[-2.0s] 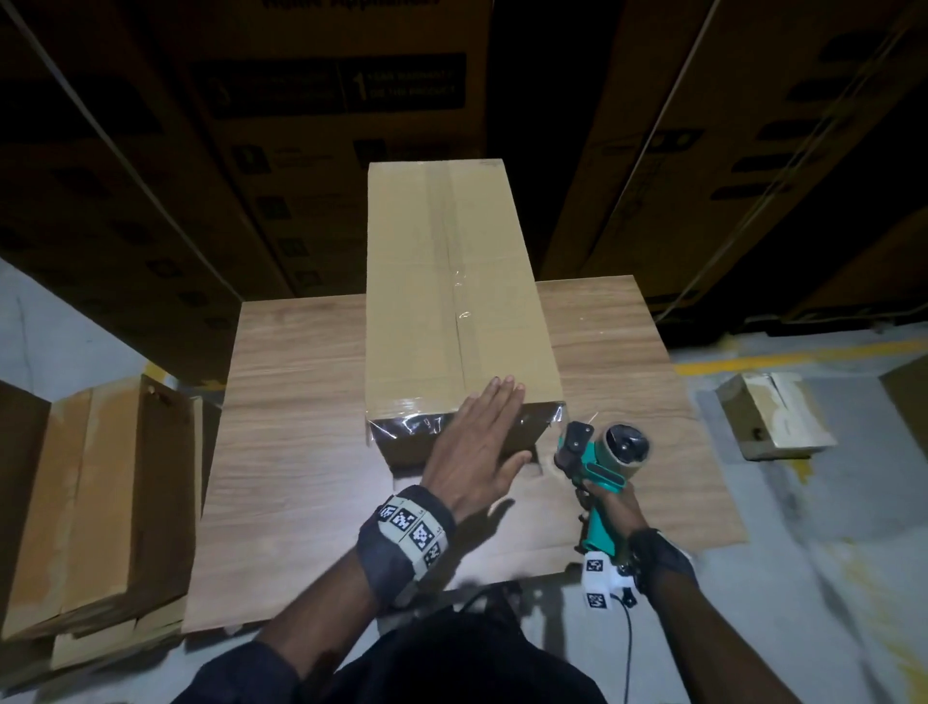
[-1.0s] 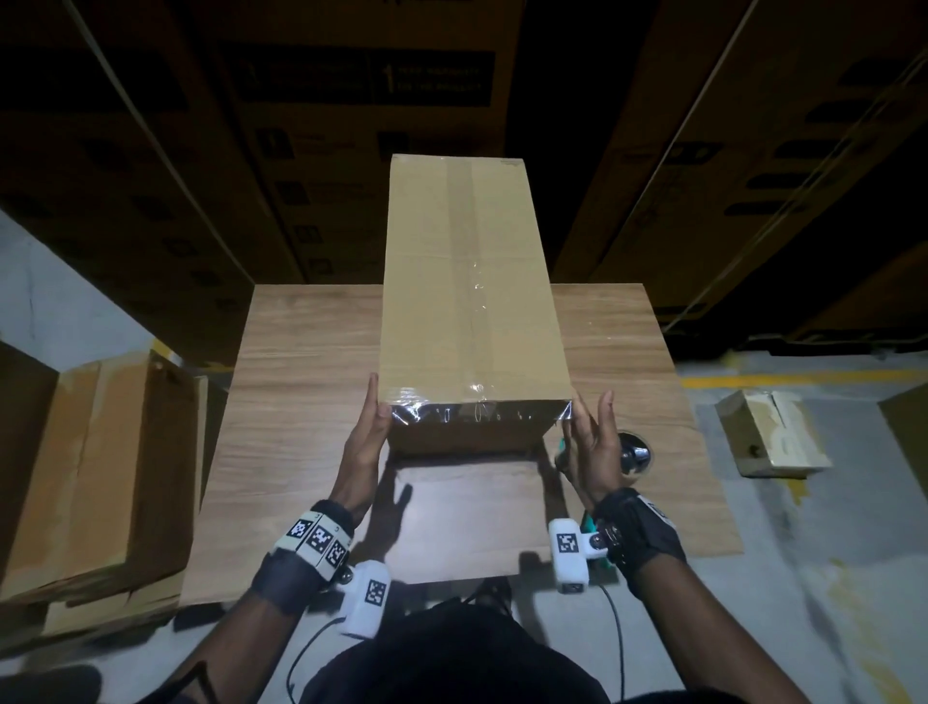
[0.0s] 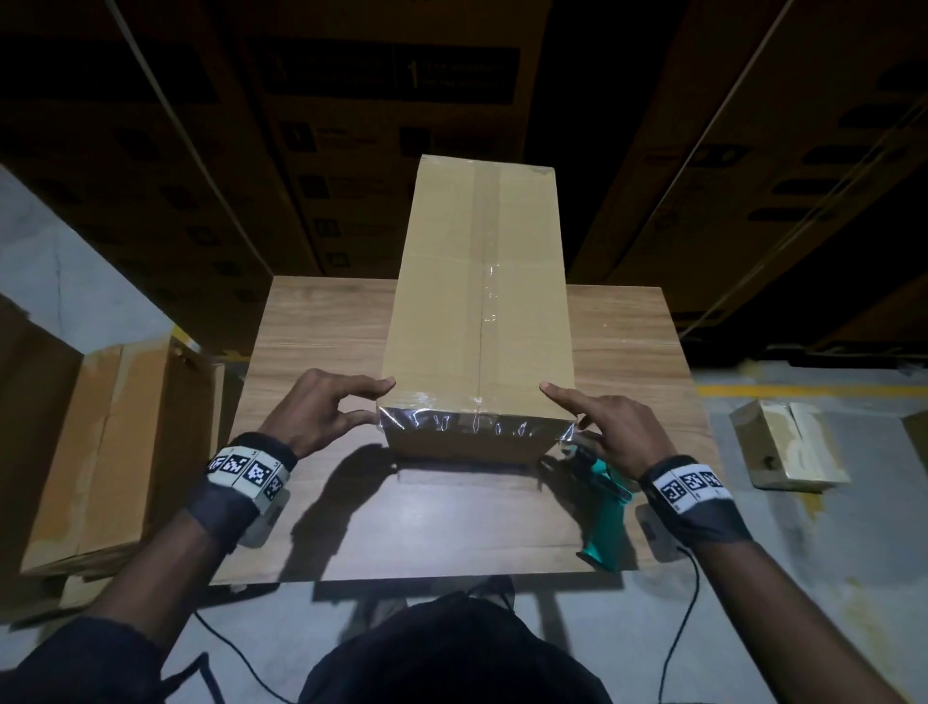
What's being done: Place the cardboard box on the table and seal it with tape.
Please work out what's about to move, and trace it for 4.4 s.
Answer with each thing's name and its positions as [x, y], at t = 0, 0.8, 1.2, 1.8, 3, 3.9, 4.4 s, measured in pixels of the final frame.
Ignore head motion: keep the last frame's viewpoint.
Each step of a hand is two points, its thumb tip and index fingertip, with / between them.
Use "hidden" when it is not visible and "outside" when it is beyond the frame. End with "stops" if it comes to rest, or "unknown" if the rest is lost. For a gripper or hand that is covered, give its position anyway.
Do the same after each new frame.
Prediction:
left hand: [377, 424]/[390, 380] [395, 415]/[388, 388] [380, 416]/[394, 398] [466, 401]/[463, 399] [462, 429]/[455, 401] [404, 420]/[409, 385] [403, 350]/[382, 352]
right hand: [573, 442]/[548, 380] [555, 424]/[546, 377] [560, 417]/[550, 379] [499, 401]/[497, 395] [494, 428]/[501, 402] [550, 436]/[540, 400] [556, 362]/[578, 358]

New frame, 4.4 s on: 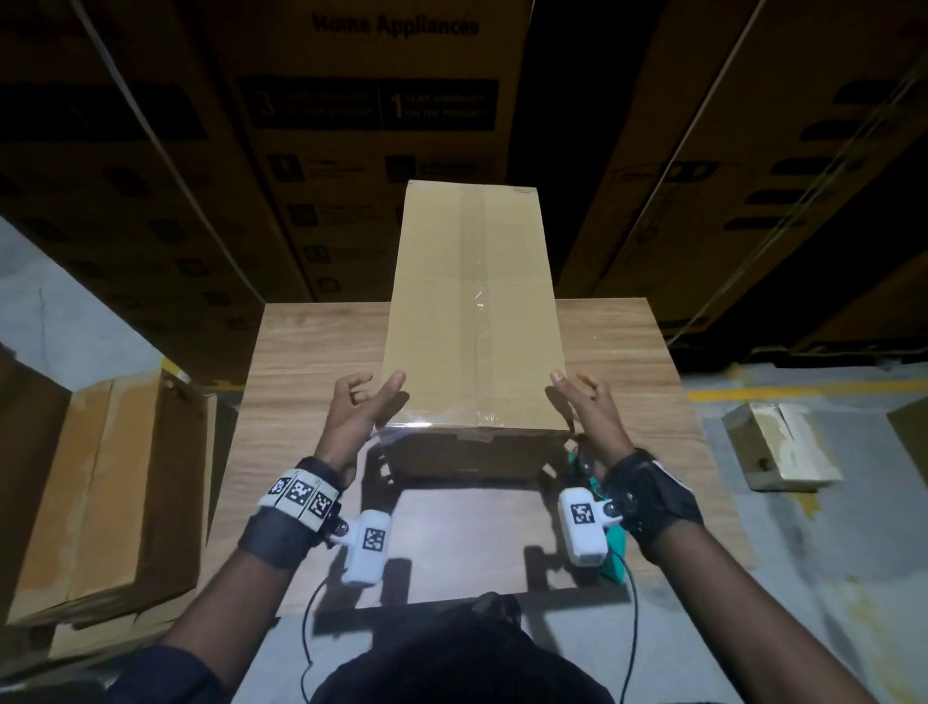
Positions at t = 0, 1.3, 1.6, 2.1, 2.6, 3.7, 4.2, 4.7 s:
taped long cardboard box: [474, 316] [457, 357] [463, 359] [464, 354] [639, 347] outside outside [826, 420]
left hand: [401, 372]/[379, 375] [396, 389]/[389, 408] [406, 306]/[407, 325] [408, 287]/[403, 313] [573, 291]/[563, 298] outside [920, 361]/[860, 377] [816, 405]/[779, 419]
right hand: [551, 377]/[572, 372] [520, 384]/[535, 404] [504, 321]/[512, 337] [514, 333]/[510, 347] [732, 338]/[717, 345] outside outside [851, 417]/[844, 420]

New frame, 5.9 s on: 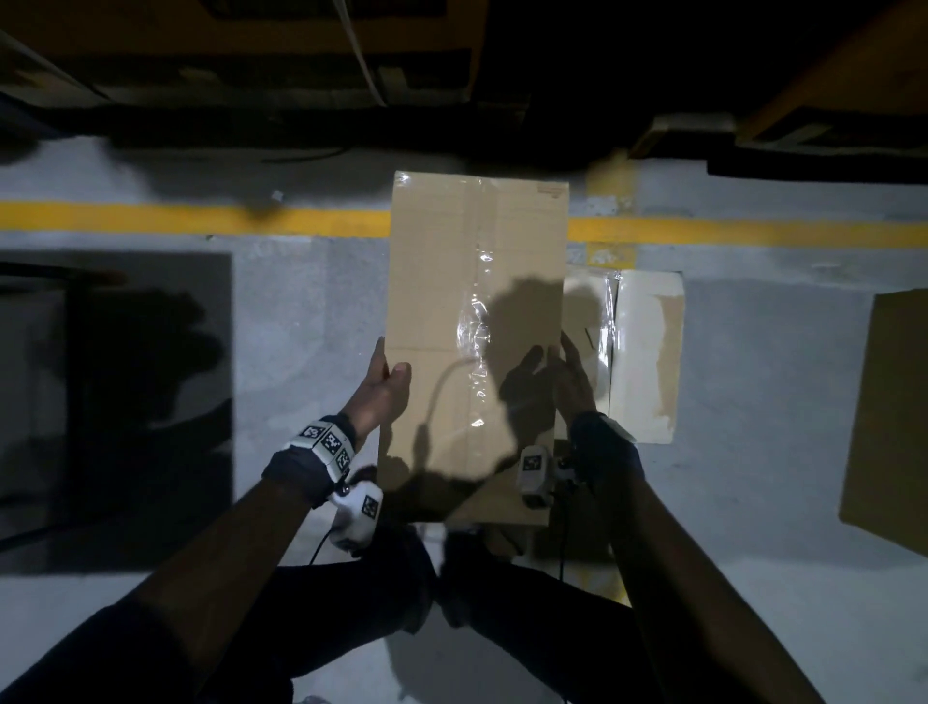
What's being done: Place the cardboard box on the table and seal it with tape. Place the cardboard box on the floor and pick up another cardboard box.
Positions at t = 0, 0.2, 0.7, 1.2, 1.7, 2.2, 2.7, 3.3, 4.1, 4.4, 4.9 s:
left hand: [402, 360]/[380, 333] [380, 370]/[367, 338] unknown
right hand: [551, 348]/[559, 332] [567, 353]/[583, 340] unknown

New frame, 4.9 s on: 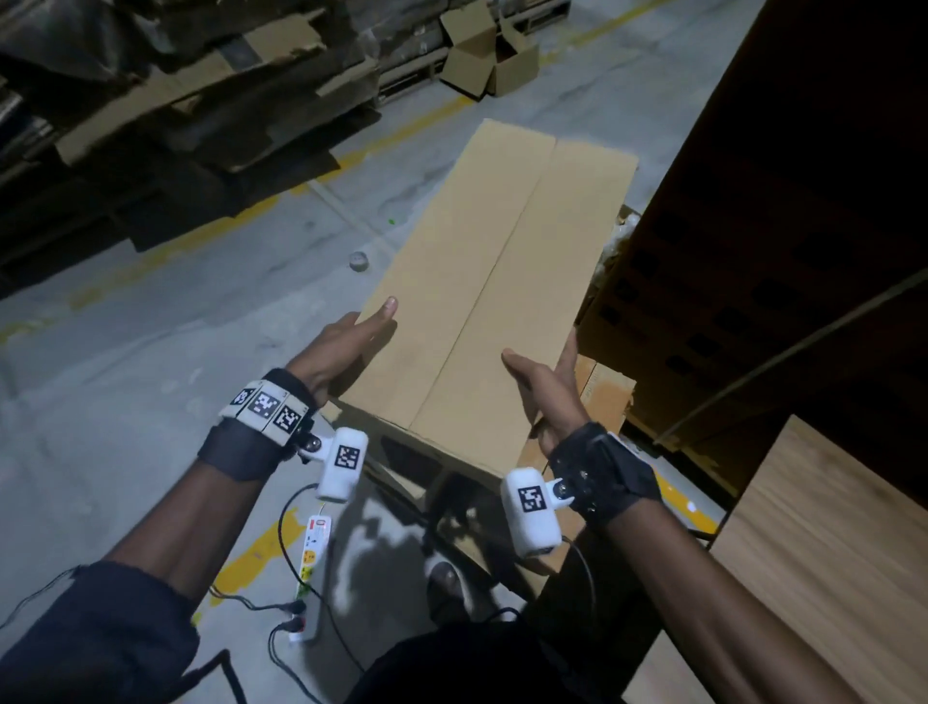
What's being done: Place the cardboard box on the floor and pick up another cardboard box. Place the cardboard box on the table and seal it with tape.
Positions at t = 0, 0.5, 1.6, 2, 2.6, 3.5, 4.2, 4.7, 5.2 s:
plain long cardboard box: [490, 290] [681, 319] outside outside outside outside outside outside outside
left hand: [397, 296]/[360, 309] [588, 342]/[519, 328] outside outside outside outside outside outside outside
right hand: [501, 356]/[569, 324] [717, 423]/[766, 374] outside outside outside outside outside outside outside

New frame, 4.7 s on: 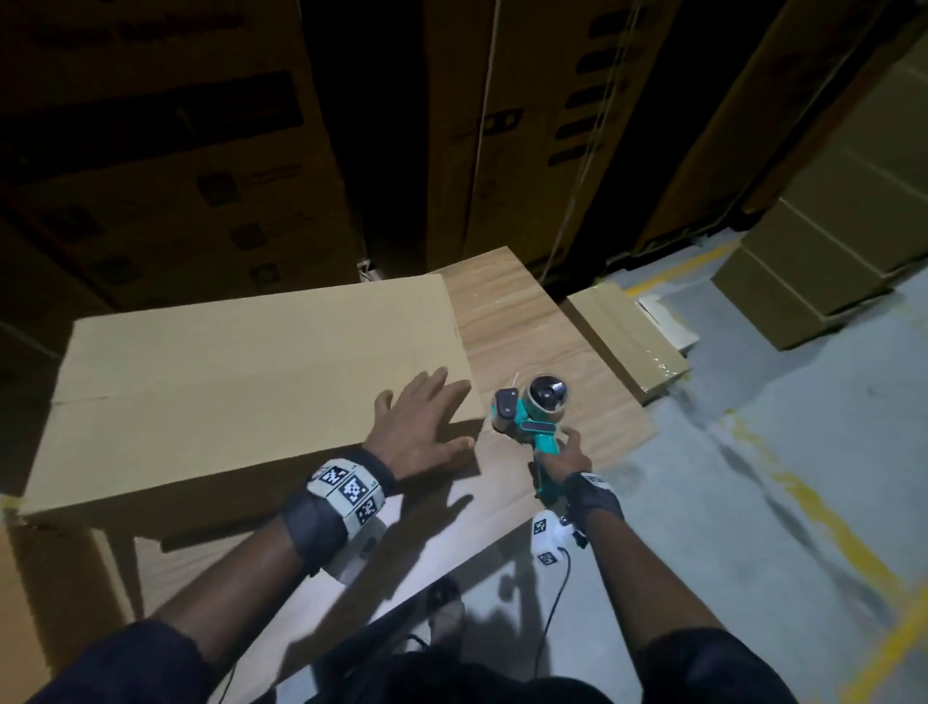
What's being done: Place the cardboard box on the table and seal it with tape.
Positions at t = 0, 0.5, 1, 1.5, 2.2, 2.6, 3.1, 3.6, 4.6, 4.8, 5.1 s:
teal tape dispenser: [536, 421] [551, 398] [377, 242] outside outside outside outside outside outside outside outside
left hand: [475, 442]/[466, 378] [495, 449]/[472, 384] [306, 297]/[356, 326] [120, 379]/[172, 383] [66, 454]/[78, 444] [36, 432]/[41, 426] outside outside/[3, 399] [57, 414]/[70, 419] [63, 416]/[68, 421] [18, 388]/[36, 390]
right hand: [537, 452]/[562, 436] [544, 434]/[545, 412] [477, 362]/[480, 325] [283, 411]/[251, 365] [180, 429]/[84, 391] [155, 398]/[50, 365] [230, 344]/[155, 308] [226, 352]/[144, 323] [247, 366]/[199, 338] stops

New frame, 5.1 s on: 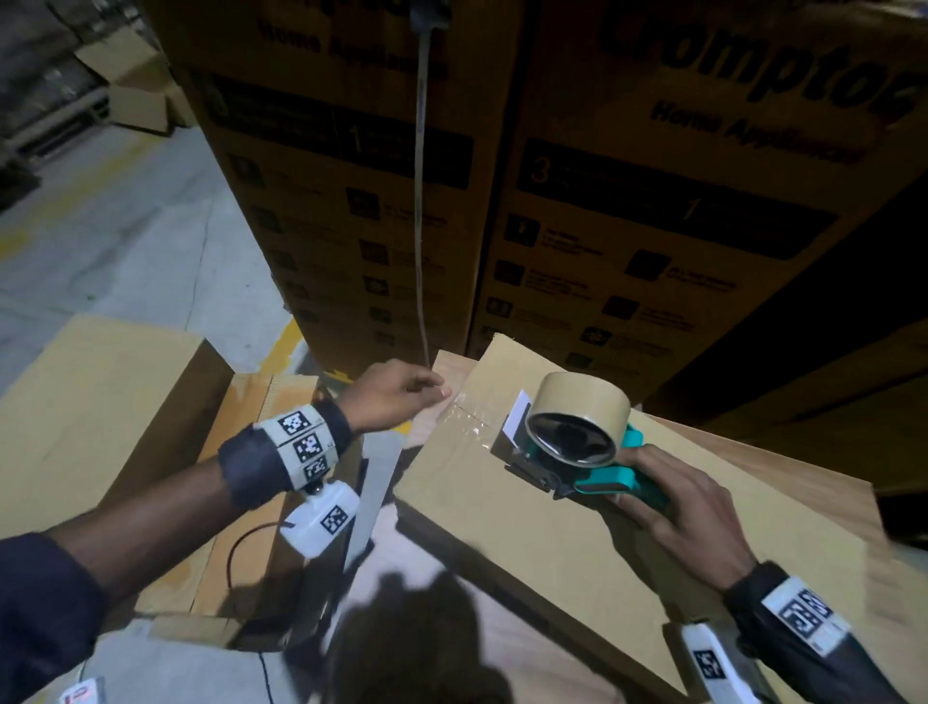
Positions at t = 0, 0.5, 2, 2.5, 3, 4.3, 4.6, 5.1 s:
plain long cardboard box: [624, 523] [624, 523] [623, 540] [620, 538] [573, 496] [561, 496] [568, 499] [568, 494]
teal tape dispenser: [573, 443] [568, 441] [698, 524] [696, 522] [648, 496] [831, 627] [836, 637] [835, 634]
left hand: [454, 392]/[449, 386] [477, 454]/[457, 398] [506, 506]/[487, 407] [530, 501]/[515, 416] [475, 448]/[464, 367] [537, 552]/[546, 444] [693, 703]/[691, 557] outside/[748, 598]
right hand: [618, 507]/[611, 460] [615, 506]/[608, 459] [765, 609]/[758, 550] [756, 603]/[757, 548] [702, 587]/[697, 526] outside/[896, 683] outside/[899, 687] outside/[892, 686]

